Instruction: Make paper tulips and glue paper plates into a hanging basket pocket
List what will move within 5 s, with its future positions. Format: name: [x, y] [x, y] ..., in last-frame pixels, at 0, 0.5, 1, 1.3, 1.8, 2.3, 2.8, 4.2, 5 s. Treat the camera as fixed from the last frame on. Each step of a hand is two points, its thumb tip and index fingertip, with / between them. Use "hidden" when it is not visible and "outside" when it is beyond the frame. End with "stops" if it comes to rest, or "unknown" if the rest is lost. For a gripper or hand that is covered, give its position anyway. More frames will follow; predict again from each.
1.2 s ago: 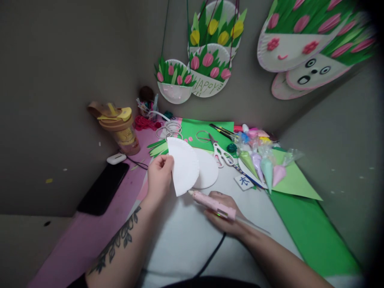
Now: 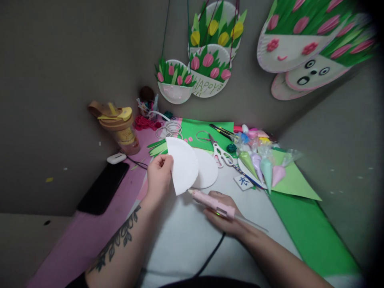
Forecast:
white half paper plate: [182, 165] [183, 164] [184, 164] [183, 163] [183, 162] [181, 163] [182, 160] [173, 157] [187, 152]
pink hot glue gun: [214, 204] [212, 205] [210, 206] [208, 207] [206, 206] [208, 205] [230, 180] hidden hidden
left hand: [172, 159]/[173, 162] [173, 158]/[173, 162] [173, 158]/[174, 161] [173, 158]/[173, 161] [172, 158]/[173, 160] [171, 157]/[172, 160] [170, 155]/[171, 158] [158, 152]/[157, 149] [183, 162]/[179, 160]
right hand: [206, 208]/[206, 211] [204, 209]/[201, 209] [201, 208]/[201, 212] [200, 209]/[200, 214] [200, 209]/[196, 210] [202, 209]/[204, 214] [227, 192]/[224, 196] unknown

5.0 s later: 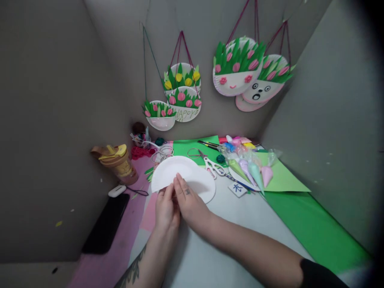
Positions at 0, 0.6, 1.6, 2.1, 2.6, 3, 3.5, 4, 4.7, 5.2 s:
white half paper plate: [178, 173] [243, 139] [221, 150] [210, 169] [206, 174] [201, 196] [201, 200] stops
white round paper plate: [203, 186] [203, 186] [200, 183] [200, 187] [202, 196] [200, 193] stops
left hand: [175, 183]/[172, 181] [178, 211]/[177, 211] [184, 173]/[184, 167] [186, 174]/[189, 169] [193, 183]/[197, 171] [190, 180]/[189, 169] stops
right hand: [180, 196]/[173, 178] [240, 144]/[239, 142] [232, 149]/[229, 149] [218, 162]/[215, 163] [215, 167]/[212, 169] [207, 185]/[204, 188] [204, 192]/[201, 194] stops

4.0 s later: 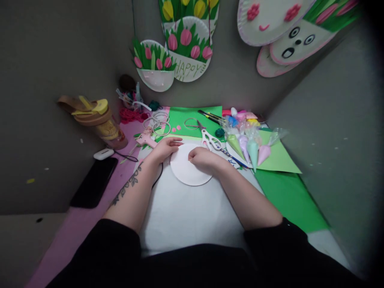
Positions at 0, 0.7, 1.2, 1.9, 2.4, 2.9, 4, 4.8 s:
white half paper plate: [190, 170] [190, 171] [190, 171] [190, 171] [192, 169] [191, 169] [194, 171] [197, 119]
white round paper plate: [191, 164] [191, 164] [191, 165] [191, 164] [195, 162] [196, 162] [195, 163] [197, 125]
left hand: [180, 151]/[183, 141] [180, 151]/[183, 141] [179, 152]/[183, 141] [178, 152]/[183, 141] [180, 150]/[182, 140] [181, 150]/[182, 140] [183, 145]/[183, 135] [180, 126]/[167, 106]
right hand: [193, 163]/[189, 165] [194, 163]/[190, 164] [194, 164]/[190, 165] [192, 163]/[190, 165] [211, 156]/[207, 157] [205, 161]/[203, 162] [201, 144]/[199, 142] [221, 122]/[223, 120]

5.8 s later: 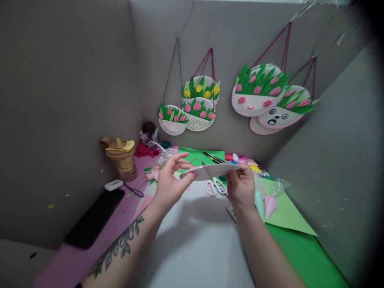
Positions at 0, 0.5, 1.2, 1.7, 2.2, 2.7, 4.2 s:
white half paper plate: [213, 168] [213, 168] [209, 182] [211, 180] [210, 183] [212, 178] [214, 179]
white round paper plate: [210, 172] [210, 172] [209, 184] [210, 182] [210, 184] [212, 173] [215, 174]
left hand: [195, 172]/[187, 155] [195, 172]/[193, 169] [204, 182]/[206, 184] [207, 182]/[206, 178] [207, 182]/[208, 186] [205, 180]/[206, 180] [207, 184]/[210, 187]
right hand: [231, 168]/[233, 169] [232, 168]/[234, 169] [218, 183]/[216, 182] [221, 182]/[220, 183] [218, 183]/[217, 184] [224, 185]/[222, 186] [223, 186]/[222, 189]

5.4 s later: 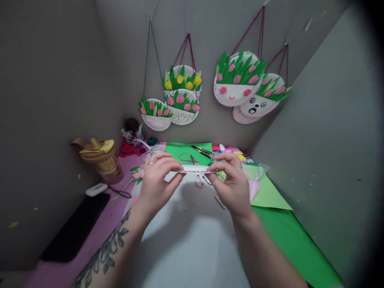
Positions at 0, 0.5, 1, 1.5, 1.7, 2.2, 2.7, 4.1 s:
white half paper plate: [196, 169] [192, 171] [191, 170] [188, 172] [173, 161] [175, 215] [171, 221] [171, 221]
white round paper plate: [196, 170] [192, 173] [191, 171] [189, 173] [174, 169] [184, 205] [183, 213] [183, 213]
black and yellow utility knife: [202, 151] [202, 151] [202, 151] [202, 151] [202, 151] [201, 151] [216, 144] [215, 193]
left hand: [182, 171]/[182, 172] [183, 177]/[186, 164] [180, 173]/[180, 169] [179, 174]/[179, 164] [165, 167]/[161, 156] [184, 189]/[180, 178] [183, 195]/[177, 181] [199, 227]/[201, 215]
right hand: [209, 170]/[209, 172] [205, 171]/[203, 173] [204, 171]/[204, 169] [203, 172]/[202, 173] [231, 152]/[236, 141] [199, 150]/[201, 147] [221, 137]/[222, 131] [209, 190]/[211, 194]

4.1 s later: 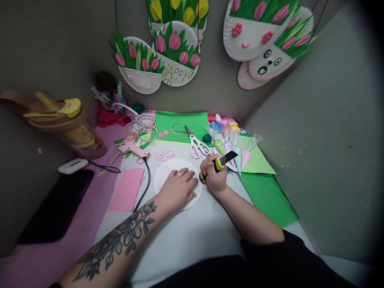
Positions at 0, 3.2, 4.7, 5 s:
black and yellow utility knife: [218, 164] [236, 179] hidden [208, 156]
right hand: [209, 161]/[210, 165] [220, 173]/[219, 178] unknown

